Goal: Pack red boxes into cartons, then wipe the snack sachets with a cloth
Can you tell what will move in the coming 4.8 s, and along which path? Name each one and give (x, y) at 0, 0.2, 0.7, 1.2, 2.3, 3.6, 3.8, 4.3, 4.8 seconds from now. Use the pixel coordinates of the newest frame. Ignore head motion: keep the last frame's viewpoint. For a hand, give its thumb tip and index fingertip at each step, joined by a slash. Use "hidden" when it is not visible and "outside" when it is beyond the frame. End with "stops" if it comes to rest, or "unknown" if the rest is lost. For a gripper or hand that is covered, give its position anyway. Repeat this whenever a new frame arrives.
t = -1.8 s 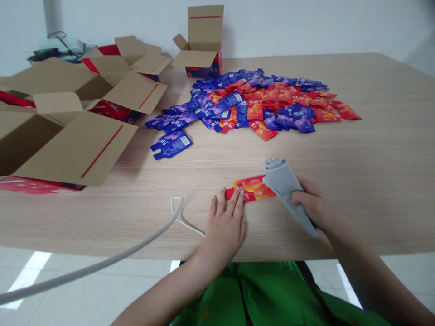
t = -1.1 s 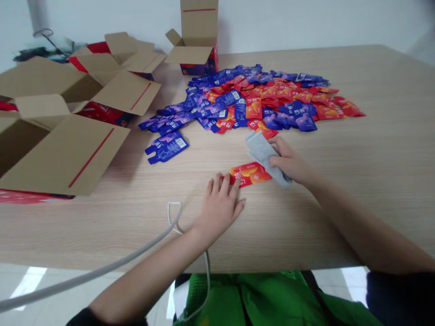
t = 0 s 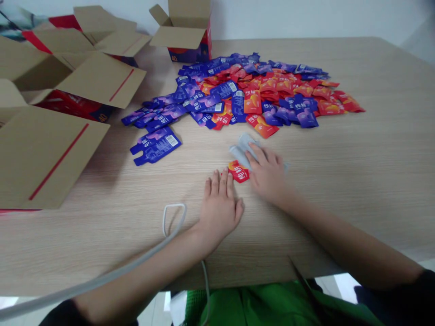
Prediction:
light grey cloth: (246, 149) (269, 149) (222, 158) (265, 148) (264, 146) (236, 154) (257, 149) (222, 157) (273, 150)
red-orange snack sachet: (243, 170) (248, 167) (262, 161) (249, 167) (249, 168) (238, 174) (247, 170) (265, 165) (251, 170)
right hand: (250, 172)/(244, 154) (275, 166)/(266, 151) (228, 174)/(218, 161) (275, 161)/(263, 144) (269, 157)/(259, 137) (242, 170)/(233, 159) (263, 166)/(254, 153) (233, 169)/(222, 159) (280, 166)/(269, 151)

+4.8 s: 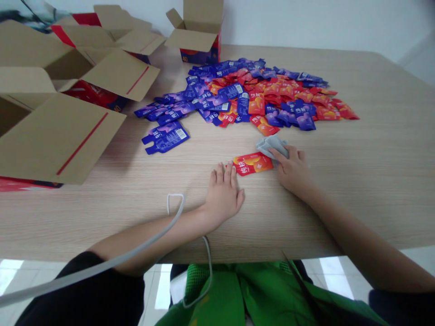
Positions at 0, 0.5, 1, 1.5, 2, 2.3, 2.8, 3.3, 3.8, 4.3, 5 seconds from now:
light grey cloth: (273, 148) (229, 154) (266, 145) (244, 151) (258, 134) (230, 155) (269, 150) (242, 157) (274, 152) (242, 151) (245, 144)
red-orange snack sachet: (252, 164) (267, 160) (251, 163) (244, 168) (251, 163) (266, 158) (252, 163) (246, 171) (254, 163) (244, 170) (246, 166)
right hand: (280, 162)/(270, 149) (238, 168)/(228, 156) (271, 156)/(262, 144) (253, 168)/(244, 155) (269, 152)/(258, 135) (238, 170)/(228, 159) (274, 166)/(266, 152) (254, 172)/(242, 160) (281, 160)/(269, 146) (248, 168)/(240, 155) (253, 159)/(243, 146)

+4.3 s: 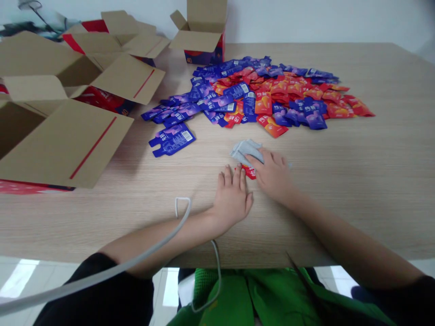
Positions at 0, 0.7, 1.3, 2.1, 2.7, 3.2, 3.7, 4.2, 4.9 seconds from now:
light grey cloth: (248, 152) (251, 145) (275, 147) (276, 146) (239, 150) (276, 144) (252, 150) (267, 135) (274, 147)
red-orange snack sachet: (250, 171) (253, 168) (261, 166) (260, 166) (246, 170) (262, 165) (253, 169) (259, 166) (252, 168)
right hand: (255, 170)/(246, 156) (260, 161)/(249, 147) (285, 163)/(277, 148) (281, 164)/(275, 149) (248, 166)/(240, 153) (285, 158)/(276, 144) (262, 166)/(254, 152) (274, 154)/(264, 139) (282, 164)/(275, 150)

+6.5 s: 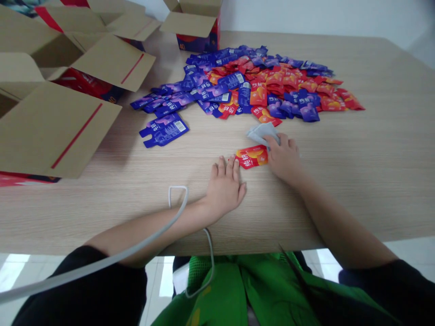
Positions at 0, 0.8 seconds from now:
light grey cloth: (264, 135) (280, 154)
right hand: (271, 152)/(265, 138) (285, 142)/(284, 139)

